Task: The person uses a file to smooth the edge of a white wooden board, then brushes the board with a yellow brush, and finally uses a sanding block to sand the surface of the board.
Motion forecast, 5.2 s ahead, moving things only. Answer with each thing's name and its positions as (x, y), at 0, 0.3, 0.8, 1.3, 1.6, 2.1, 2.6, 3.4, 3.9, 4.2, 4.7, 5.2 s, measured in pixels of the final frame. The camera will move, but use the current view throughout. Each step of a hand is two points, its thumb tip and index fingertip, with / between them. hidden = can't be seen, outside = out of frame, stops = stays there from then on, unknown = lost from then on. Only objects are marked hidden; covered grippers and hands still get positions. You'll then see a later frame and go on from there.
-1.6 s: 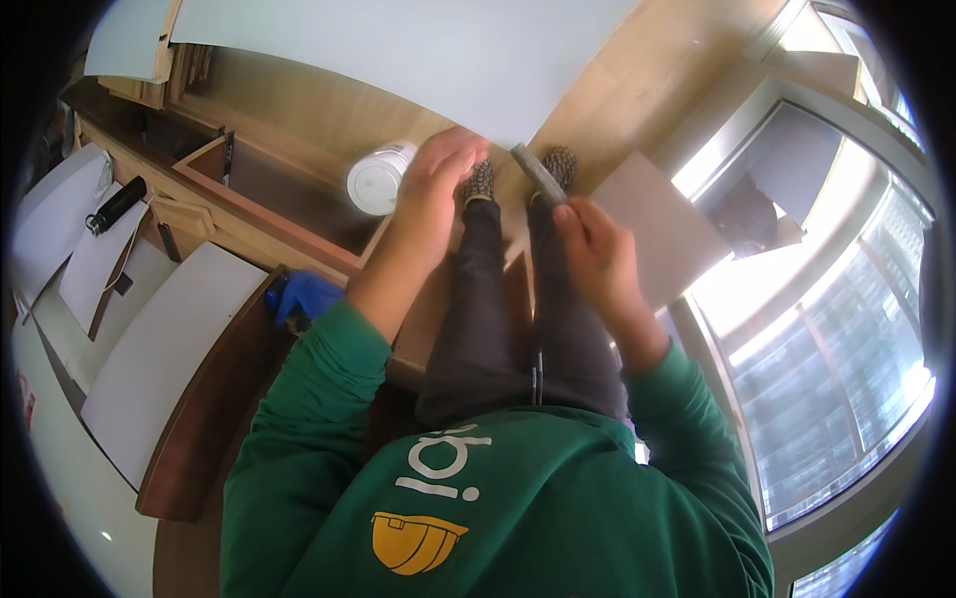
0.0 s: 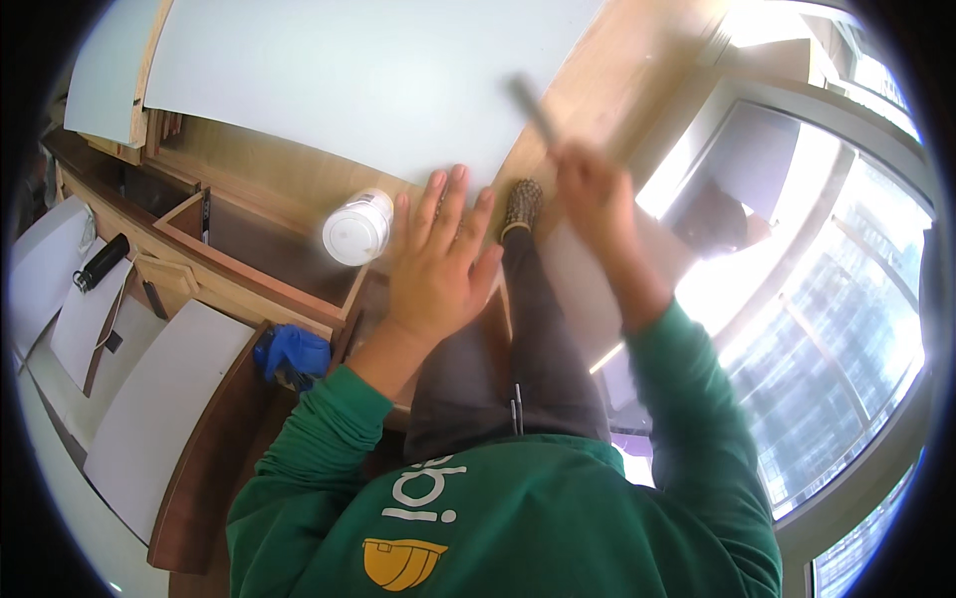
metal file with black handle: (550, 138) (529, 152) (478, 269) (551, 270) (552, 277) (564, 273) (508, 233) (468, 216) (477, 168) (474, 188) (521, 102) (549, 72)
left hand: (494, 248)/(487, 189) (479, 248)/(481, 195) (409, 192)/(414, 160) (436, 236)/(410, 274) (484, 276)/(488, 224) (499, 135)/(490, 36) outside outside outside outside outside outside
right hand: (557, 141)/(557, 156) (540, 163)/(541, 174) (482, 274)/(494, 274) (546, 283)/(545, 284) (548, 290)/(543, 287) (562, 281)/(554, 279) (510, 253)/(509, 257) (476, 232)/(484, 238) (484, 186)/(489, 198) (486, 207)/(493, 215) (523, 128)/(516, 150) (550, 88)/(542, 116)

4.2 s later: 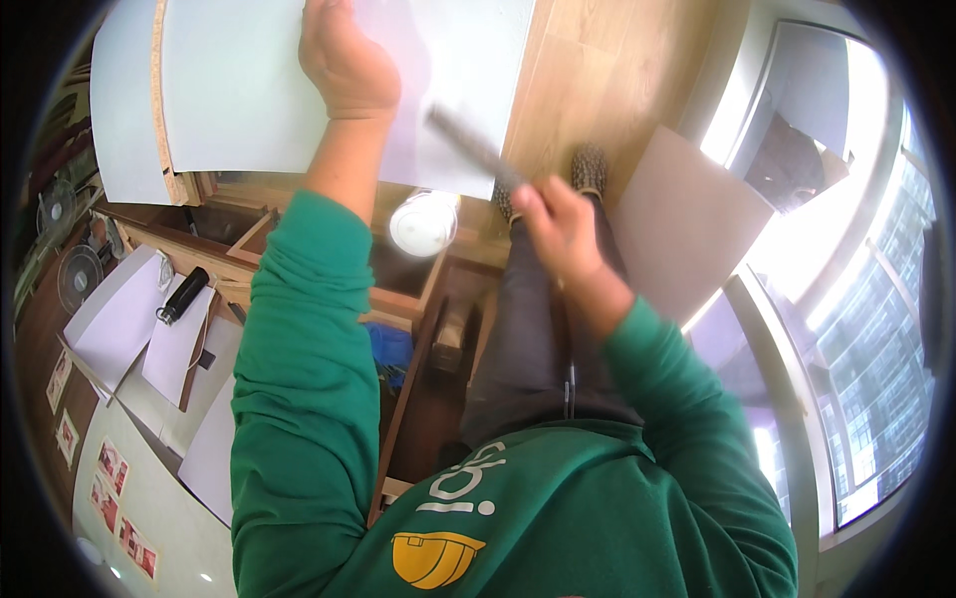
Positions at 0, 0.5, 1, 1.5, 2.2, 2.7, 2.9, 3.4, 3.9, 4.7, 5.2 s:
metal file with black handle: (500, 172) (523, 71) (540, 32) (527, 50) (543, 83) (541, 22) outside outside outside (584, 121) (658, 142)
left hand: (340, 1)/outside (340, 1)/outside (330, 2)/outside (333, 4)/outside (365, 4)/outside (403, 6)/outside (404, 10)/outside (408, 11)/outside (412, 8)/outside (392, 0)/outside outside
right hand: (515, 190)/(528, 195) (530, 99)/(535, 123) (545, 49)/(550, 81) (537, 82)/(553, 109) (553, 86)/(563, 113) (556, 39)/(567, 68) outside outside outside (597, 134)/(596, 158) (650, 164)/(652, 170)

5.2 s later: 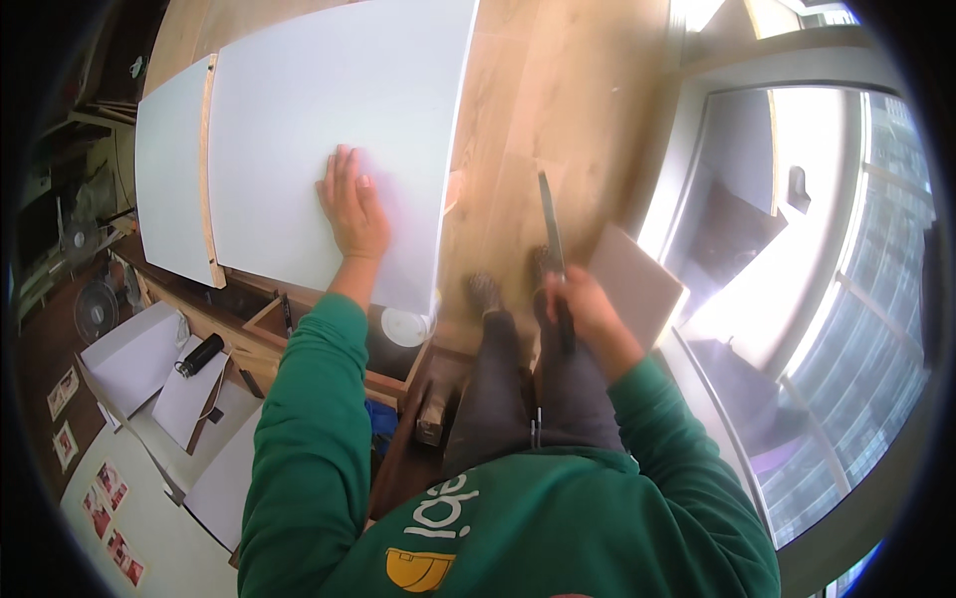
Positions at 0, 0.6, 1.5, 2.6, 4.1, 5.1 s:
metal file with black handle: (556, 259) (583, 315) (655, 316) outside outside outside
left hand: (364, 177)/(359, 152) (540, 284)/(574, 255) (539, 287)/(521, 274) (296, 304)/(333, 308) outside outside/(465, 35)
right hand: (549, 276)/(553, 280) (584, 338)/(582, 333) (634, 304)/(633, 308) outside outside outside

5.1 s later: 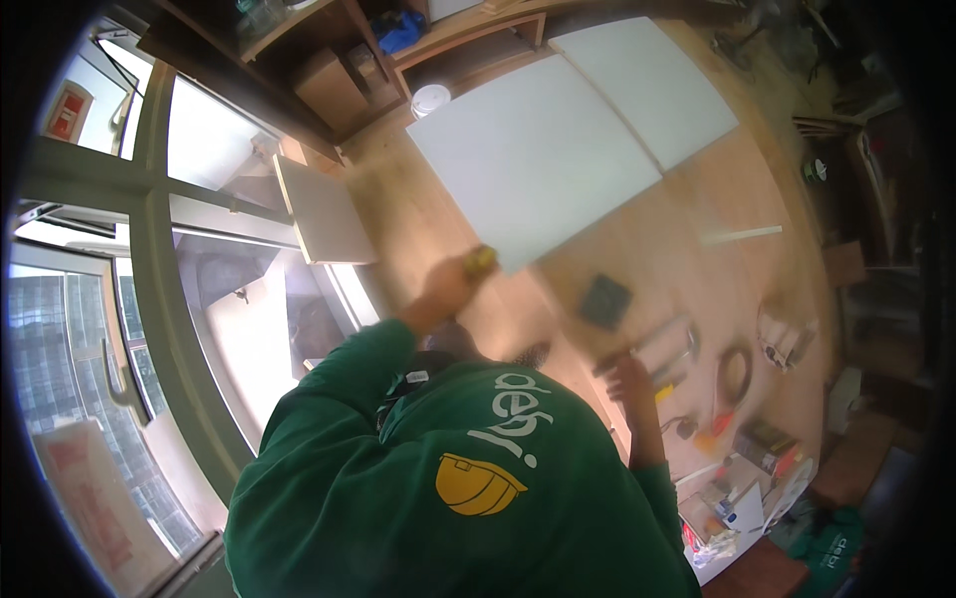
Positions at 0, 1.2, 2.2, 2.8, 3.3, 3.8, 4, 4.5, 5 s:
yellow paint brush: (478, 265) (387, 145) (373, 161) (455, 237) (451, 220) (426, 197) (463, 298) (486, 302) (515, 402)
left hand: (485, 264)/(477, 251) (406, 159)/(405, 148) (395, 165)/(396, 168) (465, 275)/(483, 245) (454, 237)/(465, 224) (438, 208)/(449, 195) (491, 332)/(507, 332) (487, 309)/(518, 289) (422, 192)/(436, 167)
right hand: (618, 358)/(612, 359) (528, 403)/(528, 414) (529, 397)/(530, 410) (521, 415)/(520, 424) (509, 442)/(509, 449) (515, 426)/(511, 435) (511, 366)/(496, 382) (499, 349)/(493, 351) (520, 434)/(520, 436)

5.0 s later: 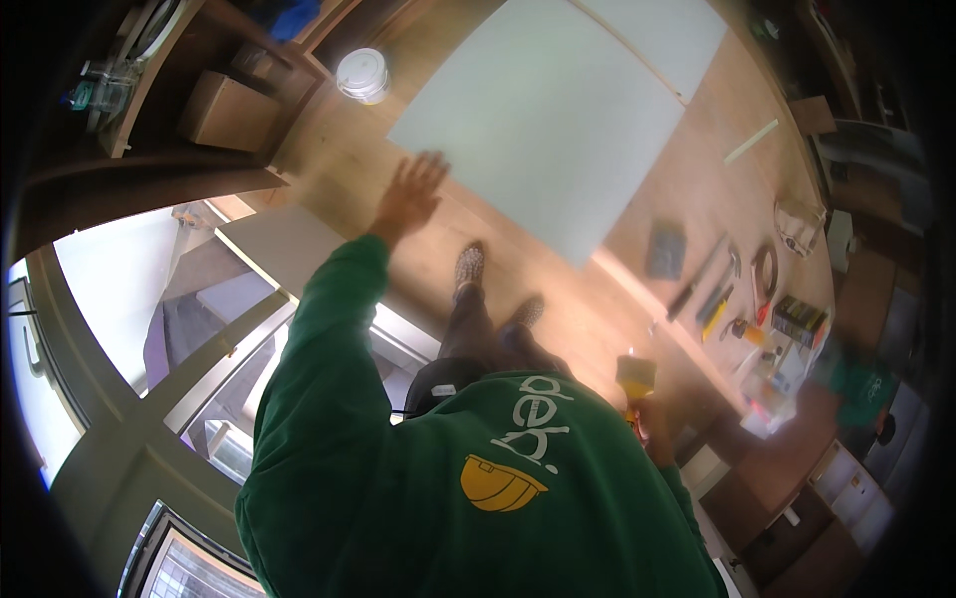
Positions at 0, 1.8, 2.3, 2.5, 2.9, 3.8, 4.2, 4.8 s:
yellow paint brush: (635, 389) (678, 373) (700, 374) (702, 375) (706, 378) (722, 362) (714, 360) (720, 351)
left hand: (440, 197)/(446, 162) (547, 251)/(547, 254) (549, 257)/(543, 252) (553, 260)/(549, 256) (560, 257)/(539, 266) (541, 248)/(546, 244) (545, 248)/(554, 253) (573, 246)/(575, 244)
right hand: (633, 401)/(634, 403) (666, 388)/(664, 392) (691, 389)/(689, 393) (693, 389)/(690, 392) (697, 392)/(695, 394) (708, 369)/(703, 370) (700, 369)/(696, 371) (705, 358)/(702, 357)

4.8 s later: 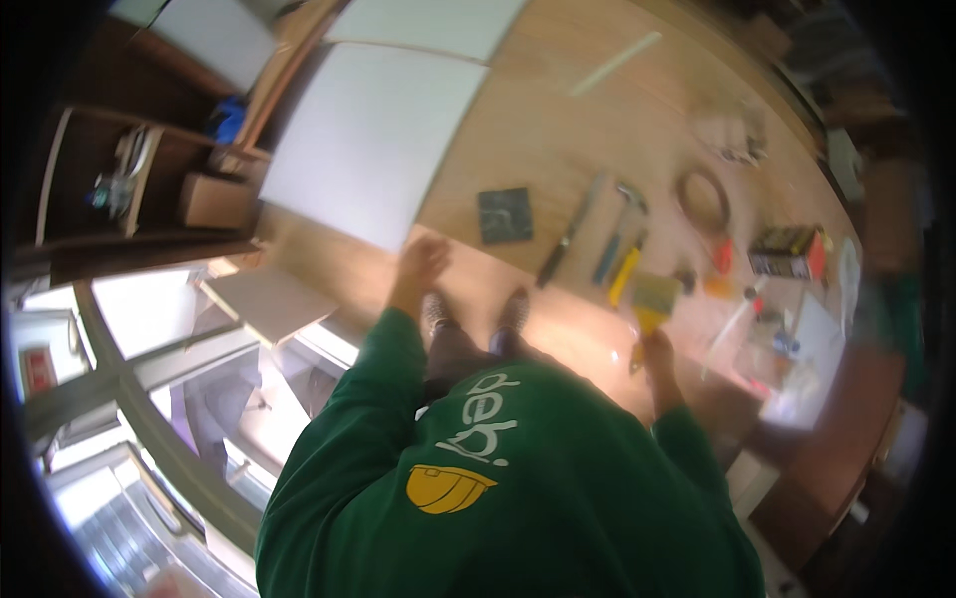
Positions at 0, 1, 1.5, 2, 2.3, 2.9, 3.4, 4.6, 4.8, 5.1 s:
yellow paint brush: (650, 314) (649, 283) (649, 283) (649, 283) (649, 283) (649, 283) (649, 283) hidden hidden hidden
dark square sanding block: (505, 215) (505, 215) (505, 215) (505, 215) (505, 215) (425, 208) (412, 276) (386, 291) (391, 286) (397, 280)
left hand: (415, 237)/(424, 236) (591, 267)/(588, 231) (571, 208)/(580, 216) (334, 302)/(330, 294) (279, 280)/(269, 257) (240, 215)/(240, 215) (298, 142)/(312, 119) (418, 162)/(440, 147) stops
right hand: (639, 330)/(636, 330) (619, 252)/(584, 247) (554, 272)/(565, 250) (538, 289)/(550, 272) (486, 231)/(521, 198) (462, 215)/(436, 180) (421, 294)/(436, 254) (387, 299)/(404, 285) (385, 292)/(404, 280) (391, 278)/(408, 277)

